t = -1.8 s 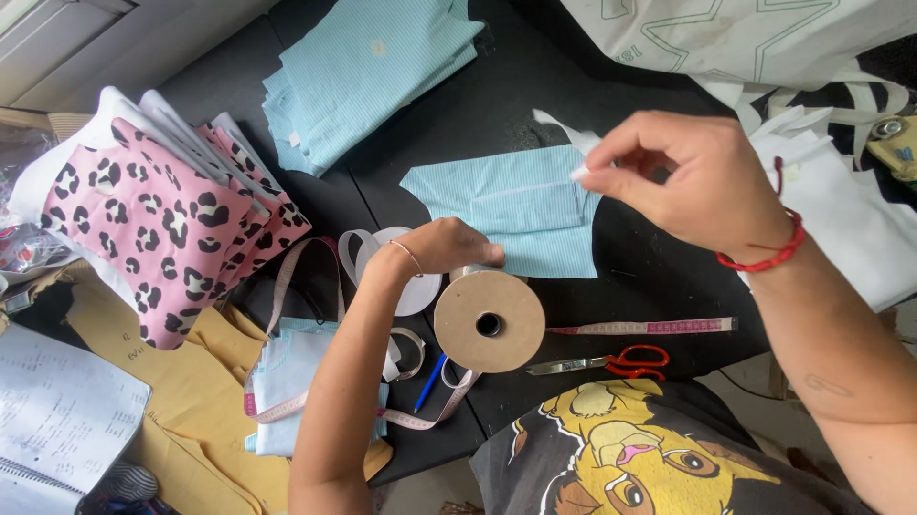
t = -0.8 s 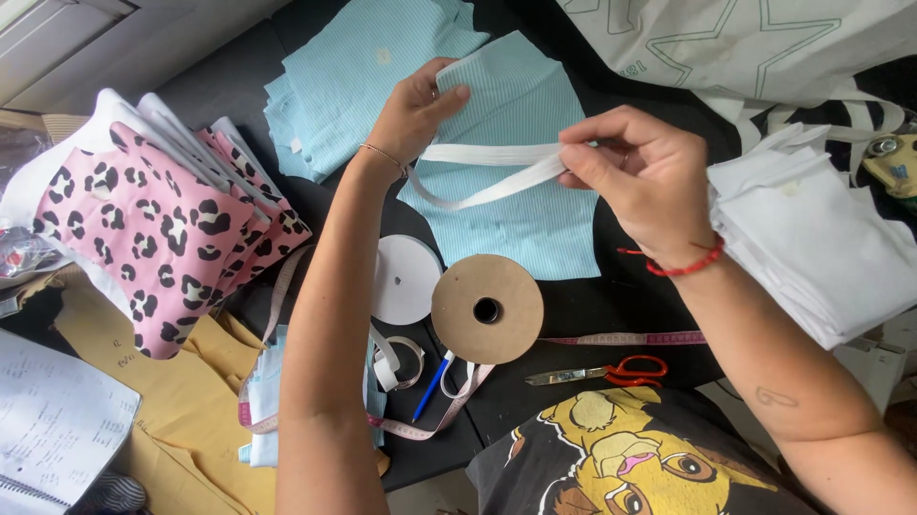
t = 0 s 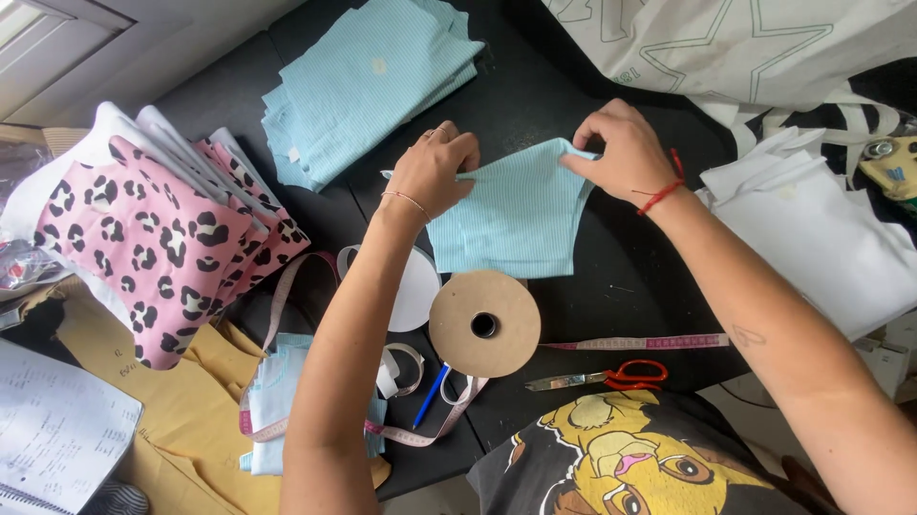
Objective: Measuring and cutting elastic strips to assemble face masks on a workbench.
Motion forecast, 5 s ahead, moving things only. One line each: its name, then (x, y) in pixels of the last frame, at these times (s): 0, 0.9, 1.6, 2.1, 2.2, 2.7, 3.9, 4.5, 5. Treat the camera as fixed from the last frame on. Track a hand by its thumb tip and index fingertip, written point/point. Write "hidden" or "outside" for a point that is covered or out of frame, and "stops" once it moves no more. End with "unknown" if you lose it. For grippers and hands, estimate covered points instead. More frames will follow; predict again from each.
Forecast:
light blue striped fabric piece: (509, 207) (348, 57) (375, 94) stops
left hand: (467, 193)/(464, 176) (305, 147)/(320, 131) (371, 425)/(378, 413) (571, 438)/(586, 448) (631, 460)/(636, 473) outside outside outside outside
right hand: (570, 165)/(582, 149) (455, 37)/(430, 42) (667, 309)/(650, 297) (732, 439)/(713, 428) (739, 478)/(724, 460) outside outside outside outside

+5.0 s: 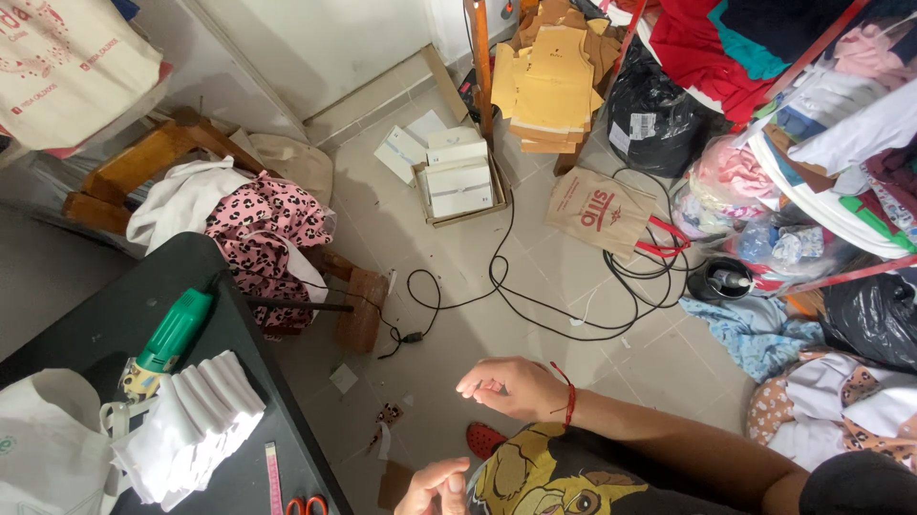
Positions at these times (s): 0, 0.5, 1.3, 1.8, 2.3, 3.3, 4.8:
left hand: (457, 470)/(469, 459) (457, 467)/(470, 461) (455, 472)/(470, 464) (449, 467)/(419, 452) outside outside outside
right hand: (479, 391)/(461, 392) (481, 390)/(464, 394) (475, 393)/(460, 400) (472, 400)/(456, 402) (401, 461)/(394, 465) outside outside

